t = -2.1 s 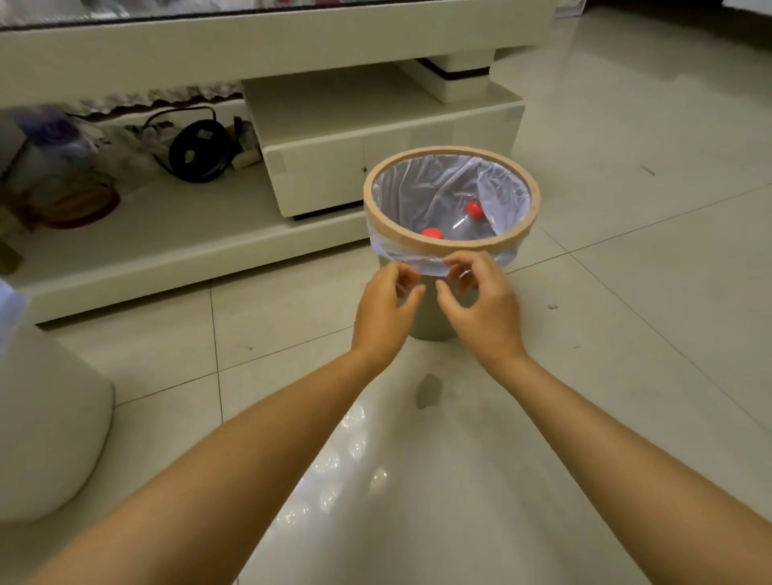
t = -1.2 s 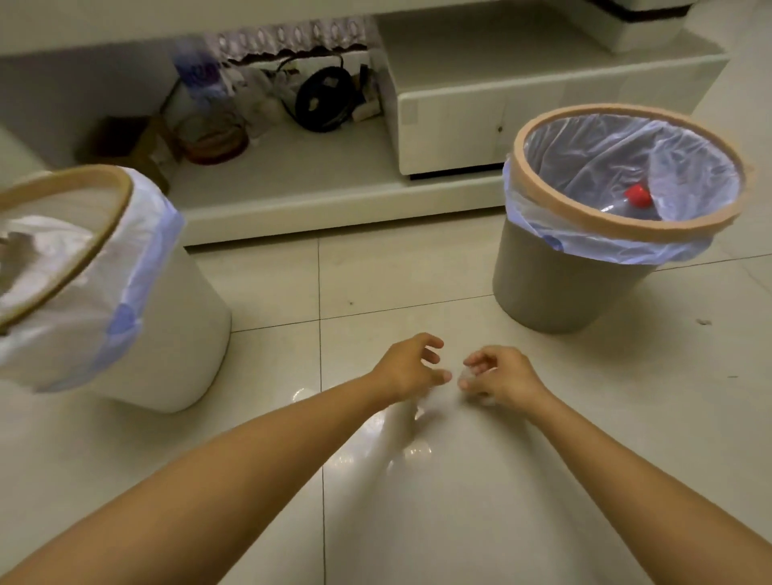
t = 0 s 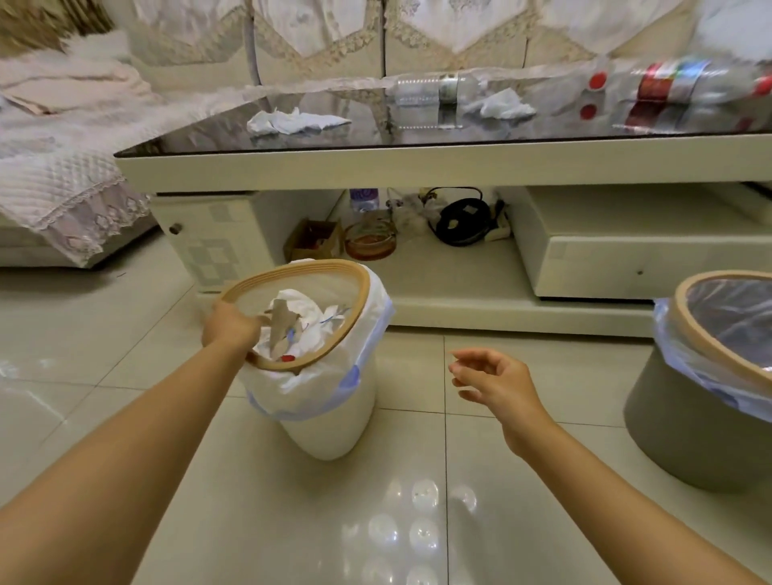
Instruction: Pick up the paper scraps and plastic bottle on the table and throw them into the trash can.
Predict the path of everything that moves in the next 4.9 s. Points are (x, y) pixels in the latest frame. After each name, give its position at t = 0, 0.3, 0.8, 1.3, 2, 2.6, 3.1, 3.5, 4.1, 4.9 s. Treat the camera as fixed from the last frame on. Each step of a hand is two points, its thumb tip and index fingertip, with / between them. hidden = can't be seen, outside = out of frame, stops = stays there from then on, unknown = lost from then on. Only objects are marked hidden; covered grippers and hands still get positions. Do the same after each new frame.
white trash can with tan rim: (314, 356) (398, 337) (488, 349) (474, 354) stops
red-capped plastic bottle with red label: (688, 82) (688, 82) (688, 82) (688, 82) (688, 82) (675, 74) (698, 95) (707, 98) outside outside
red-capped plastic bottle with red label: (585, 80) (585, 80) (585, 80) (585, 80) (585, 80) (603, 73) (587, 112) (604, 119) (767, 186) outside
left hand: (250, 323)/(230, 317) (336, 300)/(331, 272) (448, 299)/(439, 280) (514, 75)/(500, 69) (665, 58)/(648, 38) (640, 63)/(611, 94) (592, 70)/(554, 98) (607, 99)/(600, 75) outside/(741, 170) outside
right hand: (454, 369)/(453, 355) (505, 337)/(509, 314) (567, 283)/(564, 266) (639, 31)/(630, 26) (736, 82)/(767, 44) (683, 88)/(686, 62) (693, 107)/(713, 86) (702, 108)/(716, 81) outside outside

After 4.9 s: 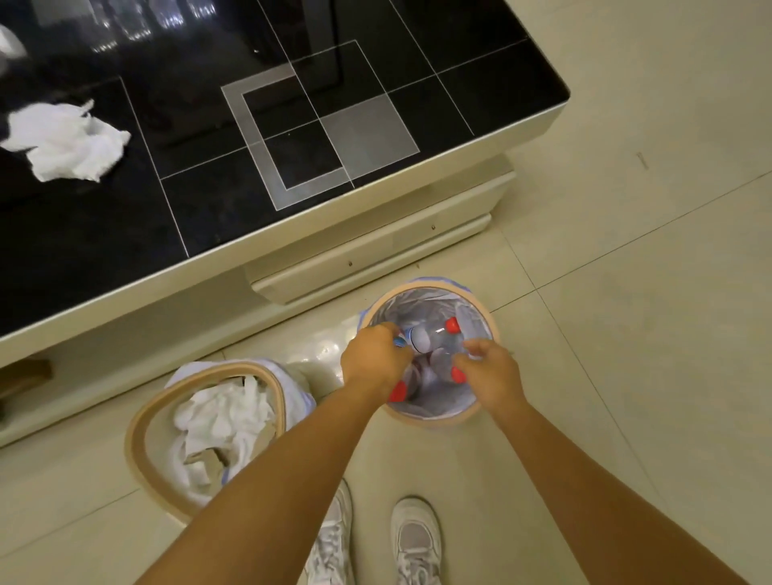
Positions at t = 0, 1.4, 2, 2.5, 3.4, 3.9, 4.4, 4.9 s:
small crumpled white tissue: (66, 141) (55, 139) (25, 198) outside (191, 419) (215, 452) (209, 454) hidden
large crumpled white tissue: outside outside outside outside (160, 392) (209, 410) (198, 408) hidden
left hand: (408, 343)/(399, 334) outside outside outside (134, 395)/(144, 372) (189, 436)/(195, 427) (201, 459)/(222, 418) outside
right hand: (456, 359)/(460, 348) (74, 170)/outside outside outside (162, 409)/(161, 402) (198, 434)/(203, 433) (204, 428)/(187, 433) (66, 257)/(19, 254)

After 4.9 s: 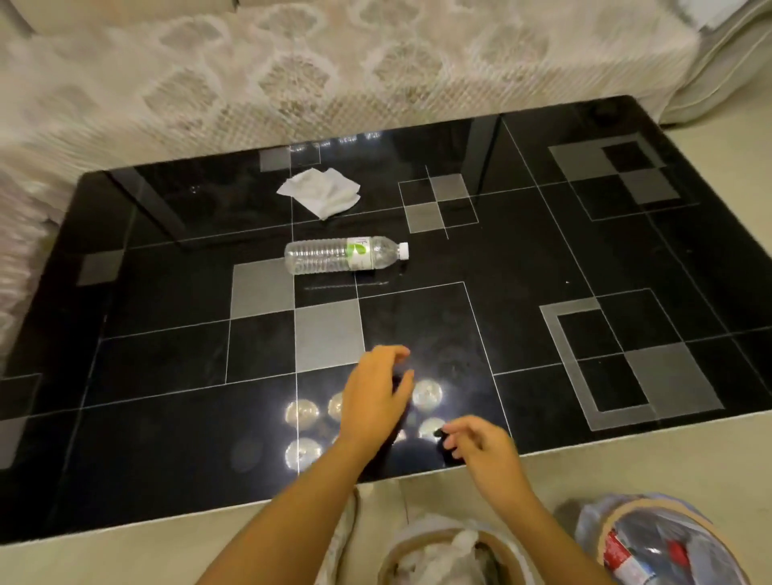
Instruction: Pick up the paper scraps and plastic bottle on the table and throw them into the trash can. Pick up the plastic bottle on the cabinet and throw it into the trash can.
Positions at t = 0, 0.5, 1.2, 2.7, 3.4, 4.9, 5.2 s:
white-capped plastic bottle with green leaf label: (345, 255) (352, 264) (369, 259) (551, 572) outside outside outside
folded white tissue: (320, 192) (320, 192) (331, 191) outside hidden hidden hidden
left hand: (410, 370)/(407, 352) (337, 251)/(334, 258) (340, 212)/(326, 172) outside outside/(708, 561) unknown
right hand: (456, 444)/(441, 441) (352, 280)/(376, 284) (347, 254)/(381, 251) (525, 573)/(548, 550) outside/(729, 562) unknown

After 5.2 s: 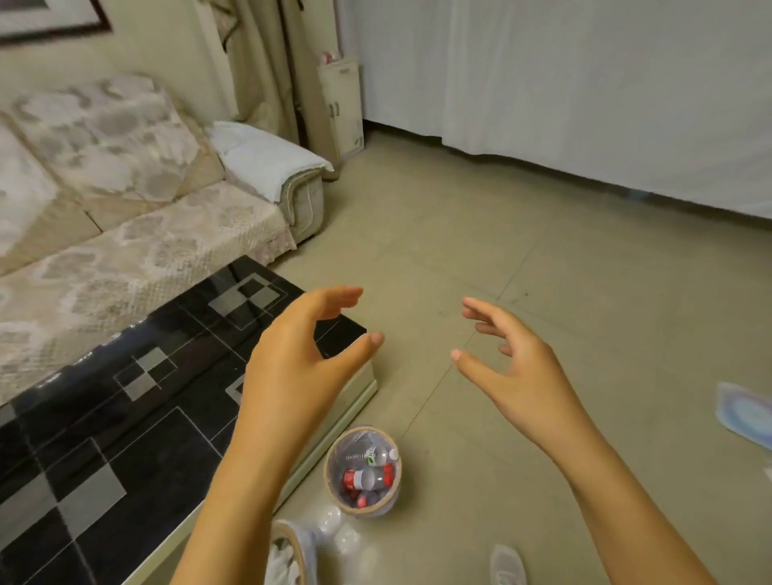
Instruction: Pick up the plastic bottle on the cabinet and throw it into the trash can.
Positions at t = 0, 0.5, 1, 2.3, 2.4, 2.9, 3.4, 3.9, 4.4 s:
left hand: (382, 334)/(365, 285) (615, 207)/(597, 180) (591, 136)/(580, 122) (513, 67)/(506, 61) (506, 63)/(500, 58) (485, 44)/(476, 36) (478, 34)/(469, 27) (452, 30)/(443, 26) (421, 23)/(414, 20)
right hand: (453, 354)/(461, 299) (697, 231)/(704, 188) (647, 152)/(650, 125) (539, 65)/(537, 49) (532, 63)/(528, 49) (507, 45)/(503, 35) (494, 37)/(492, 24) (466, 30)/(462, 20) (435, 21)/(432, 11)

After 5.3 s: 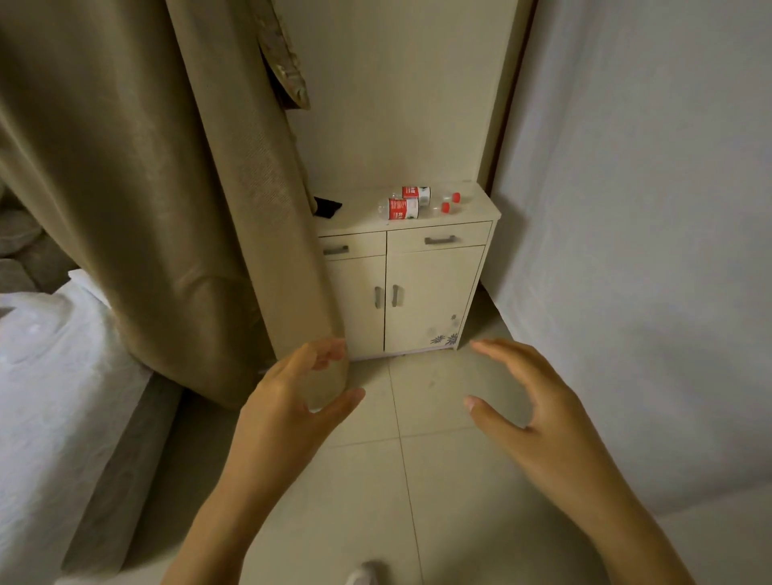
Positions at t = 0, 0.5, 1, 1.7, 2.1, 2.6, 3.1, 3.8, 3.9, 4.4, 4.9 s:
red-capped plastic bottle with red label: (410, 210) (410, 210) (410, 210) (414, 209) (413, 220) (456, 179) (467, 181) (462, 156) (463, 153) (455, 171) (436, 218)
red-capped plastic bottle with red label: (423, 195) (423, 195) (423, 195) (423, 195) (423, 195) (423, 195) (422, 193) (412, 161) (414, 161) (425, 188) (430, 255)
left hand: (364, 399)/(347, 349) (389, 248)/(383, 220) (397, 199)/(389, 180) (415, 208)/(412, 188) (419, 215)/(416, 197) (460, 176)/(452, 163) (432, 203)/(436, 183) (414, 144)/(402, 155) (415, 142)/(402, 156) (425, 164)/(402, 175) (430, 219)/(391, 243)
right hand: (465, 401)/(467, 344) (448, 250)/(452, 218) (446, 194)/(447, 180) (456, 178)/(454, 166) (453, 181)/(455, 169) (440, 160)/(466, 159) (456, 168)/(474, 151) (452, 130)/(458, 134) (453, 128)/(457, 127) (452, 146)/(438, 139) (442, 195)/(408, 189)

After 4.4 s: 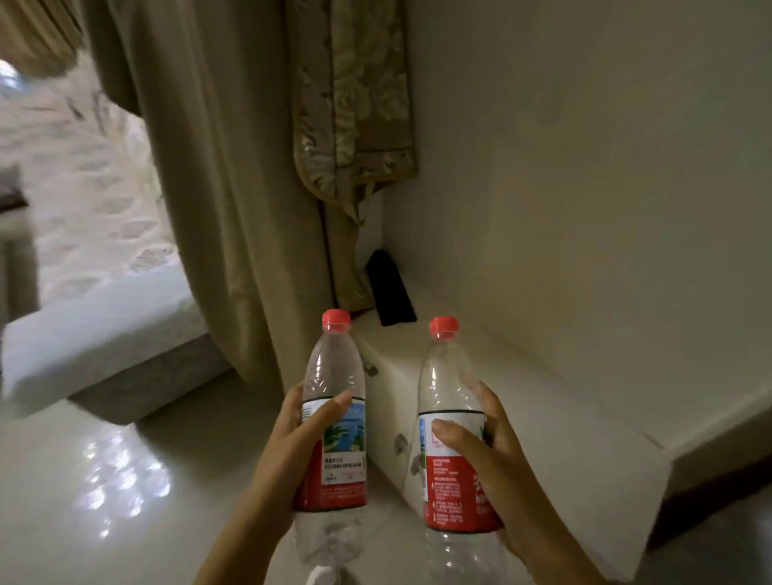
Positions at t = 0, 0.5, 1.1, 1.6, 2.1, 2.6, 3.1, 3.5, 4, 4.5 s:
red-capped plastic bottle with red label: (456, 452) (191, 542) outside hidden hidden hidden hidden hidden hidden hidden
red-capped plastic bottle with red label: (333, 441) outside hidden hidden hidden hidden hidden hidden hidden hidden
left hand: (345, 408)/(333, 383) outside unknown
right hand: (429, 423)/(465, 373) (104, 552)/(170, 449) unknown

